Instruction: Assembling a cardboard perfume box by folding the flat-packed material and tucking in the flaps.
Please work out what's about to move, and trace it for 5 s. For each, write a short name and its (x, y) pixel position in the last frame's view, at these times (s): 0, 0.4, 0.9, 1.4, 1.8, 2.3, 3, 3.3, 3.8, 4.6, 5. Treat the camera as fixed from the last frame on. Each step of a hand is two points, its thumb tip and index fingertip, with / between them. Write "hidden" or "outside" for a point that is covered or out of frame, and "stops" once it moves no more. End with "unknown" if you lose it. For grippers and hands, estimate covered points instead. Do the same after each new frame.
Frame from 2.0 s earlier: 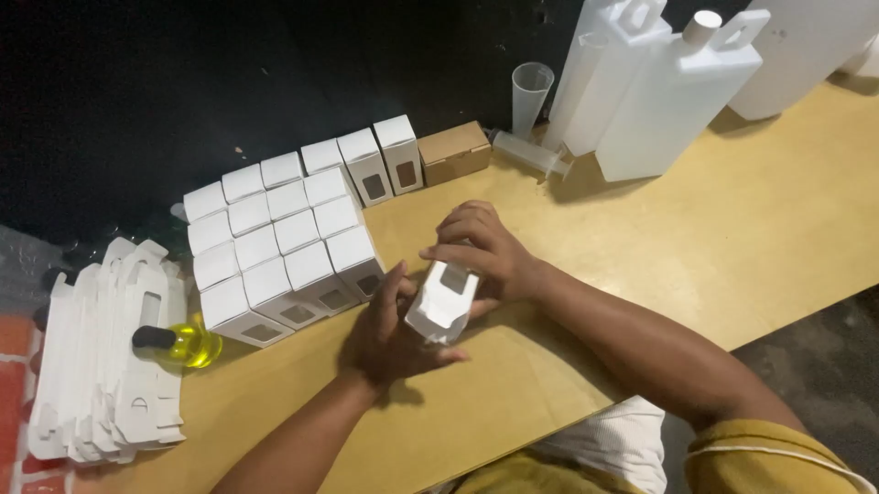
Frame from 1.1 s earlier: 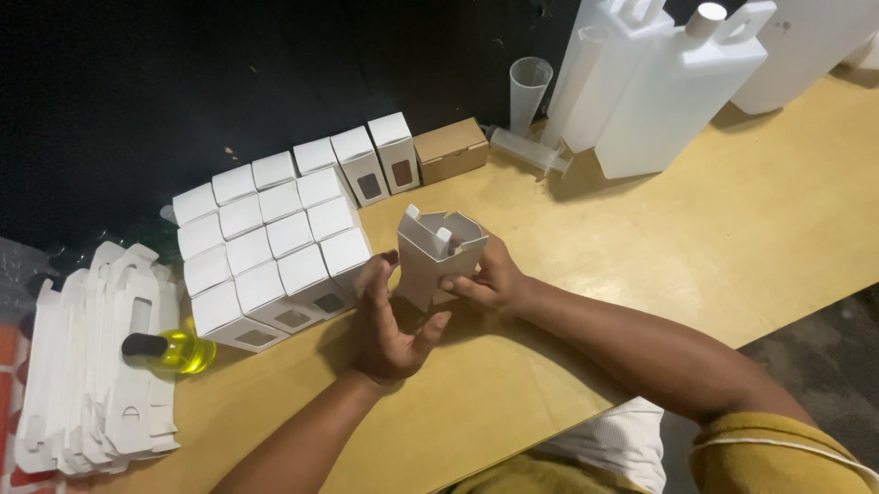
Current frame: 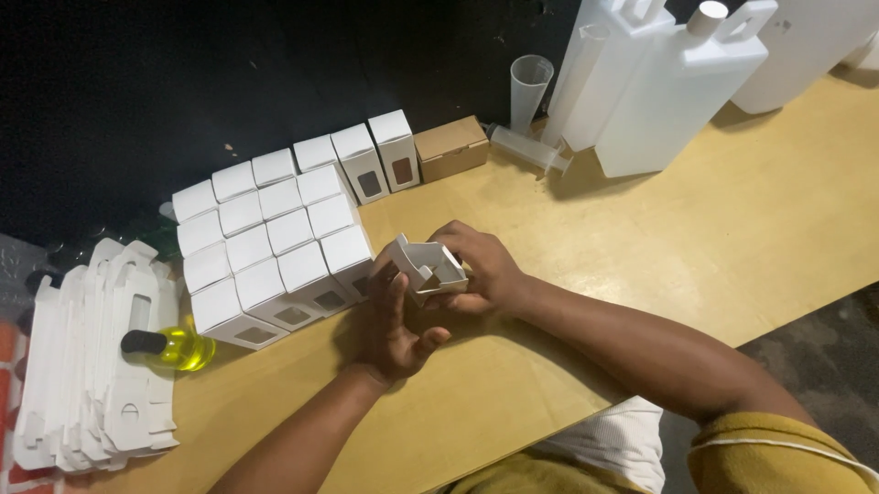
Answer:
white cardboard perfume box: (429, 270) (437, 272) (436, 275) (423, 278) (423, 283) (420, 287) (432, 290) (436, 290) (441, 288) (431, 286) (446, 300)
left hand: (446, 338)/(405, 276) (453, 314)/(410, 266) (437, 306)/(408, 258) (408, 289)/(386, 237) (448, 300)/(390, 241) (429, 305)/(412, 281) (432, 312)/(406, 289) (434, 315)/(414, 288) (440, 312)/(438, 285) (435, 303)/(420, 294) (448, 326)/(443, 318)
right hand: (435, 304)/(424, 248) (456, 314)/(436, 241) (466, 308)/(465, 224) (459, 272)/(471, 216) (445, 299)/(463, 223) (443, 305)/(436, 276) (453, 312)/(440, 264) (453, 309)/(448, 267) (451, 311)/(451, 268) (470, 341)/(474, 291) (458, 336)/(464, 291)

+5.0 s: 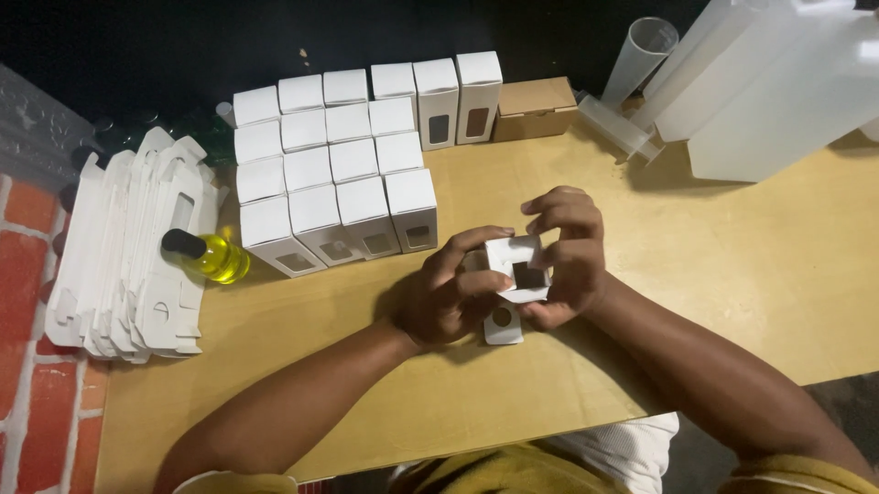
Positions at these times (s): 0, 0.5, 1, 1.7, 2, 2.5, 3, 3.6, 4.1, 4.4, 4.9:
white cardboard perfume box: (512, 270) (512, 266) (511, 265) (508, 265) (505, 261) (500, 259) (506, 259) (507, 253) stops
left hand: (504, 299)/(506, 289) (506, 293)/(504, 281) (503, 292)/(506, 282) (502, 296)/(499, 284) (504, 291)/(491, 262) (498, 287)/(480, 251) (508, 290)/(487, 249) (509, 281)/(488, 235) (503, 292)/(492, 246) (509, 291)/(494, 250) (511, 285)/(490, 235)
right hand: (520, 312)/(537, 266) (553, 271)/(531, 266) (550, 337)/(518, 263) (509, 309)/(523, 269) (551, 308)/(580, 235) (523, 295)/(510, 267) (523, 283)/(526, 252) (507, 278)/(507, 242) (529, 274)/(517, 243) (527, 271)/(519, 210) (536, 255)/(514, 211)

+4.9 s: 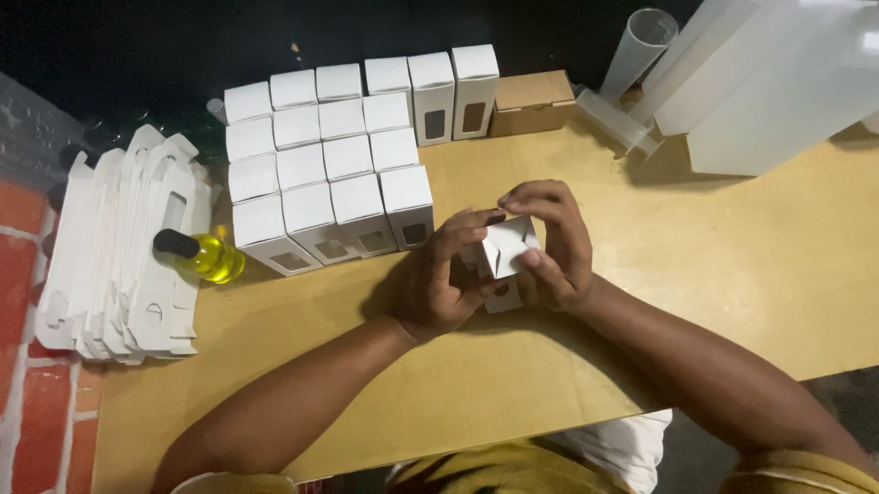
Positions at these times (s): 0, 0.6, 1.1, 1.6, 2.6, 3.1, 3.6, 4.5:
white cardboard perfume box: (507, 252) (509, 252) (510, 254) (505, 250) (503, 256) (493, 257) (495, 274) (486, 254)
left hand: (507, 285)/(485, 235) (510, 285)/(492, 239) (511, 280)/(486, 227) (511, 279)/(478, 214) (511, 283)/(489, 228) (515, 285)/(485, 235) (515, 296)/(485, 224) (502, 281)/(471, 219)
right hand: (532, 255)/(510, 210) (513, 258)/(483, 206) (506, 288)/(513, 211) (502, 280)/(507, 214) (522, 284)/(505, 224) (528, 251)/(526, 220) (505, 260)/(511, 240) (540, 261)/(521, 215)

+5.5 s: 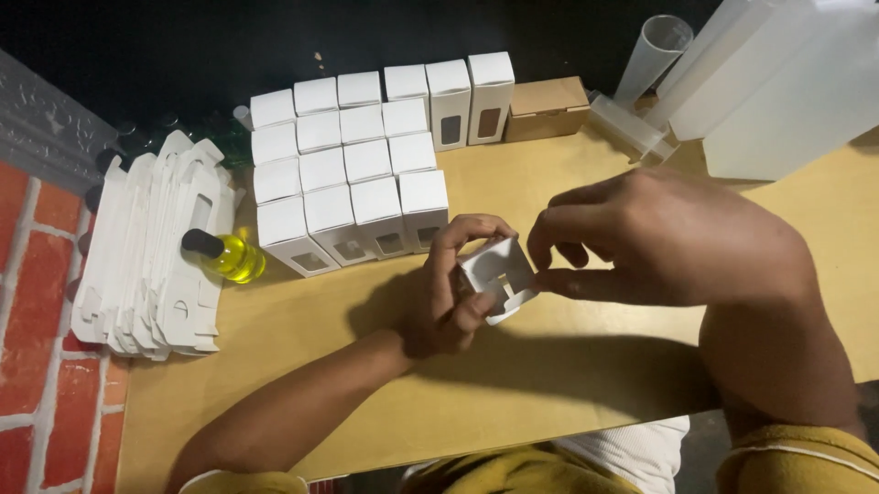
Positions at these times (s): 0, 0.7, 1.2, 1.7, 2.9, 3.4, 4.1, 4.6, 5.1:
white cardboard perfume box: (497, 279) (505, 294) stops
left hand: (486, 290)/(492, 230) (513, 333)/(484, 229) (516, 326)/(501, 241) (509, 316)/(505, 242) (519, 301)/(505, 256) (523, 303)/(497, 237) (499, 300)/(506, 237) (485, 313)/(498, 232) (464, 301)/(503, 245)
right hand: (547, 283)/(550, 268) (529, 305)/(525, 254) (506, 263)/(542, 255) (511, 275)/(533, 251) (532, 293)/(546, 240) (528, 274)/(527, 265) (525, 286)/(522, 242) (533, 298)/(501, 259) (516, 281)/(501, 250)

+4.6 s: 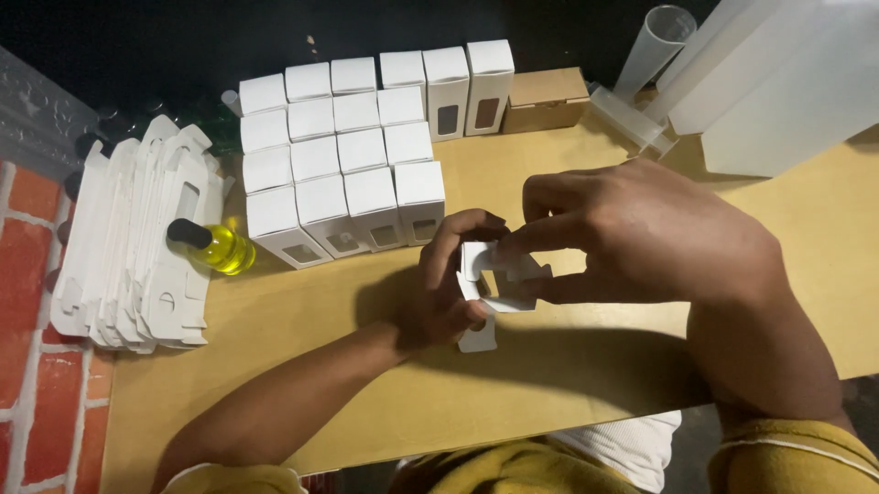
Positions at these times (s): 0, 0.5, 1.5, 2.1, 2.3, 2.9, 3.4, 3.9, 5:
white cardboard perfume box: (497, 281) (499, 288) (499, 290) (495, 286) (491, 282) (491, 286) (498, 276) (493, 263) (523, 274)
left hand: (482, 308)/(496, 225) (461, 295)/(500, 239) (494, 297)/(497, 245) (484, 282)/(495, 237) (474, 269)/(493, 234) (480, 268)/(498, 246) (492, 326)/(495, 221) (493, 284)/(488, 216) (528, 304)/(525, 240)
right hand: (530, 293)/(498, 253) (513, 275)/(498, 243) (512, 272)/(467, 235) (506, 301)/(483, 239) (541, 294)/(491, 234) (506, 301)/(473, 246) (521, 251)/(492, 221) (522, 265)/(502, 251) (540, 292)/(541, 276)

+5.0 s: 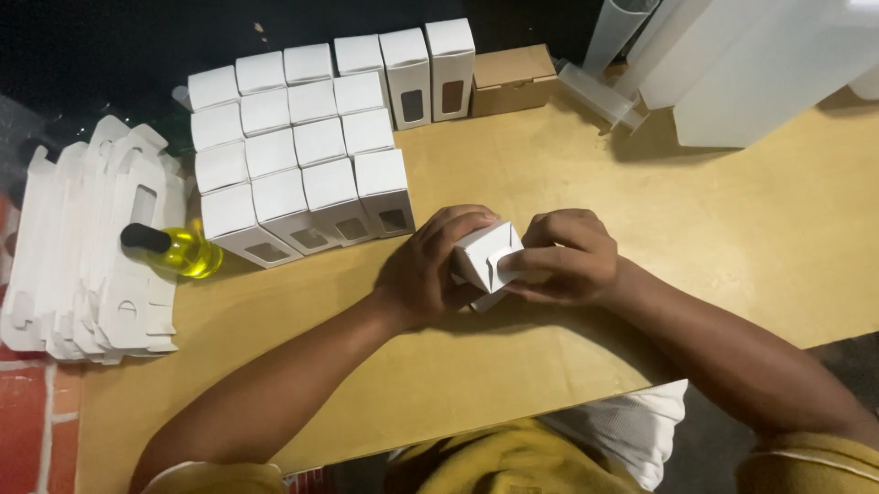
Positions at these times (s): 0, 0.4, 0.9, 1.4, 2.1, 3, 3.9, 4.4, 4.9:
white cardboard perfume box: (488, 259) (486, 253) (485, 250) (486, 253) (495, 256) (504, 261) (492, 247) (491, 238) (497, 246)
left hand: (496, 289)/(489, 225) (495, 287)/(486, 219) (494, 283)/(483, 216) (490, 276)/(484, 217) (496, 282)/(487, 217) (485, 260)/(499, 228) (478, 255)/(475, 222) (490, 263)/(470, 216) (472, 262)/(481, 210)
right hand: (505, 277)/(504, 261) (502, 283)/(498, 251) (505, 270)/(501, 247) (516, 264)/(504, 252) (524, 291)/(498, 210) (529, 199)/(494, 216) (532, 285)/(504, 159) (530, 264)/(499, 150) (501, 270)/(492, 152)

